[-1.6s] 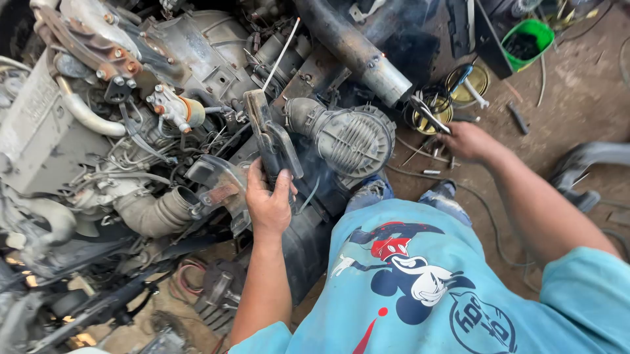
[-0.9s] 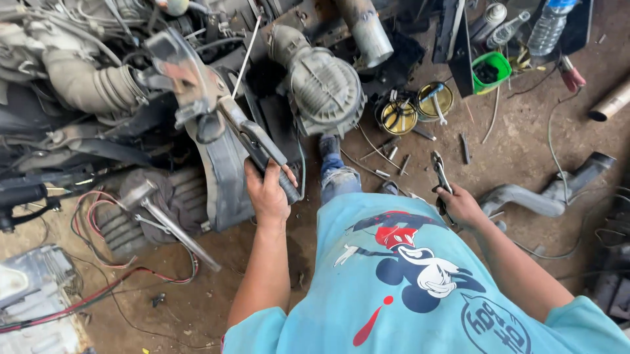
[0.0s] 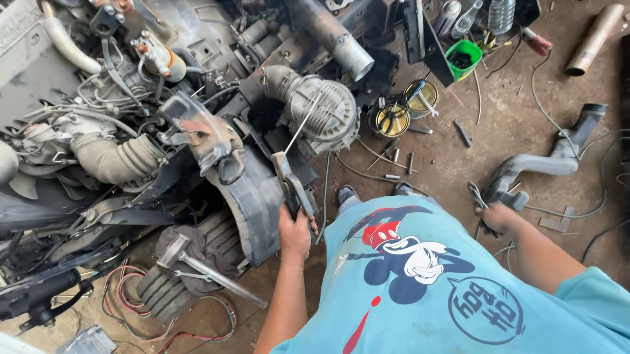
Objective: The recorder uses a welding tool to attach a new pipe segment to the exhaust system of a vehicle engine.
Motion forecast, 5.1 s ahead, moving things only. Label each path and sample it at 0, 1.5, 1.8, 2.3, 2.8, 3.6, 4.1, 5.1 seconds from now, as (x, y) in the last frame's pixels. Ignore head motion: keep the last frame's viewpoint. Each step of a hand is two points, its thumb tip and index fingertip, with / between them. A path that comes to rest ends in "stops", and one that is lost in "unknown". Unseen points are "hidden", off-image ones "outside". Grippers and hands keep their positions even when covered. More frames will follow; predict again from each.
welding electrode holder with rod: (293, 189) (305, 150) (322, 140) (317, 128) (325, 130) (353, 96) (351, 96) (348, 98)
metal locking pliers: (479, 203) (364, 107) (360, 108) (363, 105) (368, 100) (369, 89) stops
steel exhaust pipe with shiny end segment: (333, 37) (333, 37) (333, 37) (334, 19) (336, 25) (347, 4) (346, 3) (344, 9)
left hand: (304, 204)/(302, 204) (336, 158)/(313, 162) (355, 146)/(329, 153) (350, 137)/(324, 144) (360, 141)/(329, 148) (381, 115)/(343, 112) (378, 114)/(339, 111) (375, 114)/(331, 109)
right hand: (478, 210)/(482, 222) (368, 121)/(368, 129) (367, 120)/(365, 129) (369, 117)/(365, 124) (370, 112)/(368, 118) (372, 97)/(370, 106) (372, 98)/(370, 107) (371, 103)/(368, 112)

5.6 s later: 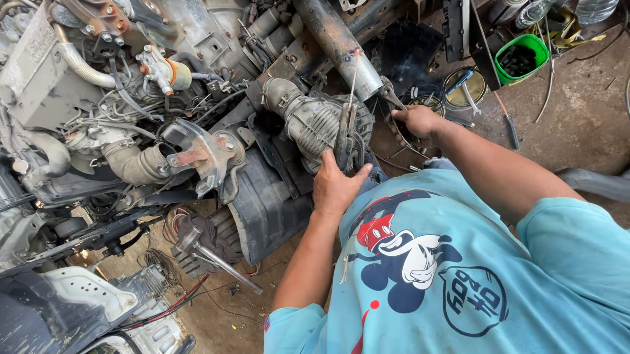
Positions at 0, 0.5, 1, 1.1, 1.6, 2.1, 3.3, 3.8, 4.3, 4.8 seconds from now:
welding electrode holder with rod: (348, 140) (349, 140) (343, 143) (344, 143) (346, 142) (347, 142) (344, 162) (356, 150) stops
metal locking pliers: (393, 99) (393, 100) (394, 99) (393, 100) (393, 100) (393, 100) (407, 92) (412, 82) (409, 76) (408, 77)
steel exhaust pipe with shiny end segment: (340, 47) (340, 48) (339, 47) (339, 48) (339, 48) (338, 49) (334, 66) (329, 69) (324, 69) (323, 71)
left hand: (371, 167)/(334, 152) (370, 165)/(335, 149) (367, 167)/(329, 150) (368, 168)/(329, 150) (370, 167)/(332, 151) (369, 167)/(332, 152) (368, 178)/(338, 167) (382, 168)/(353, 162) (385, 165)/(357, 161) (386, 165)/(358, 159)
right hand: (394, 111)/(388, 122) (393, 113)/(390, 120) (394, 112)/(389, 122) (394, 112)/(389, 122) (394, 112)/(388, 122) (392, 113)/(388, 121) (408, 100)/(402, 111) (414, 89)/(409, 103) stops

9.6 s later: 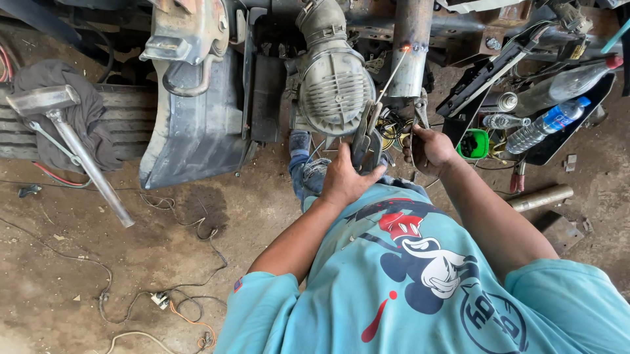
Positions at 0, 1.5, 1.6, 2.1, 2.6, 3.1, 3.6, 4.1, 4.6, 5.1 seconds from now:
left hand: (384, 168)/(355, 151) (384, 168)/(356, 147) (384, 168)/(356, 146) (385, 169)/(358, 149) (386, 168)/(358, 146) (381, 165)/(355, 145) (387, 169)/(358, 150) (389, 166)/(361, 141) (385, 164)/(357, 138) (377, 163)/(349, 145)

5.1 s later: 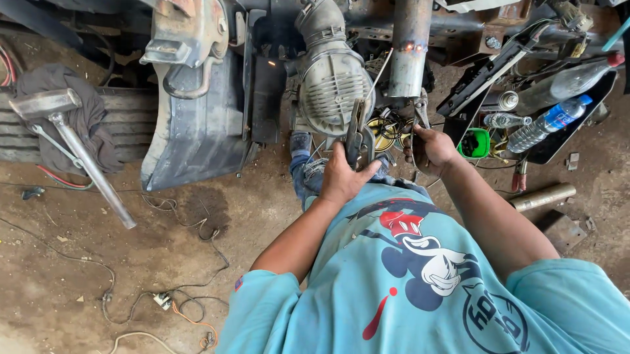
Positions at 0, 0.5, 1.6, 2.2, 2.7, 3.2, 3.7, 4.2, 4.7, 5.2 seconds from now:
welding electrode holder with rod: (358, 137) (362, 135) (363, 136) (360, 136) (362, 136) (362, 137) (359, 137) (360, 135) (354, 135) (345, 136)
left hand: (379, 164)/(350, 146) (381, 165)/(353, 145) (382, 164)/(355, 145) (380, 163)/(352, 146) (381, 164)/(352, 143) (381, 165)/(356, 148) (379, 164)/(350, 146) (380, 164)/(352, 147) (376, 162)/(348, 145) (366, 163)/(337, 150)
right hand: (418, 125)/(406, 133) (420, 125)/(408, 133) (418, 126)/(406, 134) (419, 126)/(409, 133) (419, 125)/(407, 133) (418, 126)/(408, 133) (418, 126)/(407, 133) (417, 126)/(407, 133) (410, 131)/(399, 133) (406, 125)/(395, 126)

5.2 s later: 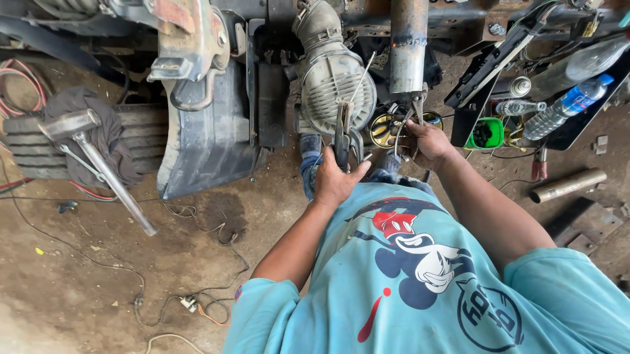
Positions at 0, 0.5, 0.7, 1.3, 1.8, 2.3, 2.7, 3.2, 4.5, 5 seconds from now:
welding electrode holder with rod: (345, 139) (341, 142) (339, 144) (343, 142) (346, 142) (336, 143) (335, 141) (337, 144) (319, 139) (325, 136)
metal locking pliers: (417, 112) (420, 111) (423, 111) (427, 116) (426, 116) (424, 116) (424, 118) (421, 111) (399, 105) (424, 108)
steel exhaust pipe with shiny end segment: (408, 44) (408, 47) (409, 47) (414, 50) (412, 51) (411, 50) (409, 46) (406, 35) (387, 28) (404, 26)
left hand: (368, 164)/(339, 152) (362, 167)/(335, 156) (360, 169)/(332, 157) (363, 169)/(335, 155) (365, 169)/(336, 154) (356, 170)/(329, 158) (356, 169)/(328, 157) (356, 170)/(331, 157) (341, 164)/(317, 150) (347, 163)/(323, 152)
right hand: (410, 120)/(399, 123) (419, 116)/(410, 126) (421, 119)/(412, 129) (426, 123)/(417, 133) (424, 123)/(416, 133) (423, 124)/(415, 133) (421, 128)/(416, 138) (414, 121)/(411, 129) (393, 121)/(390, 124) (429, 124)/(435, 121)

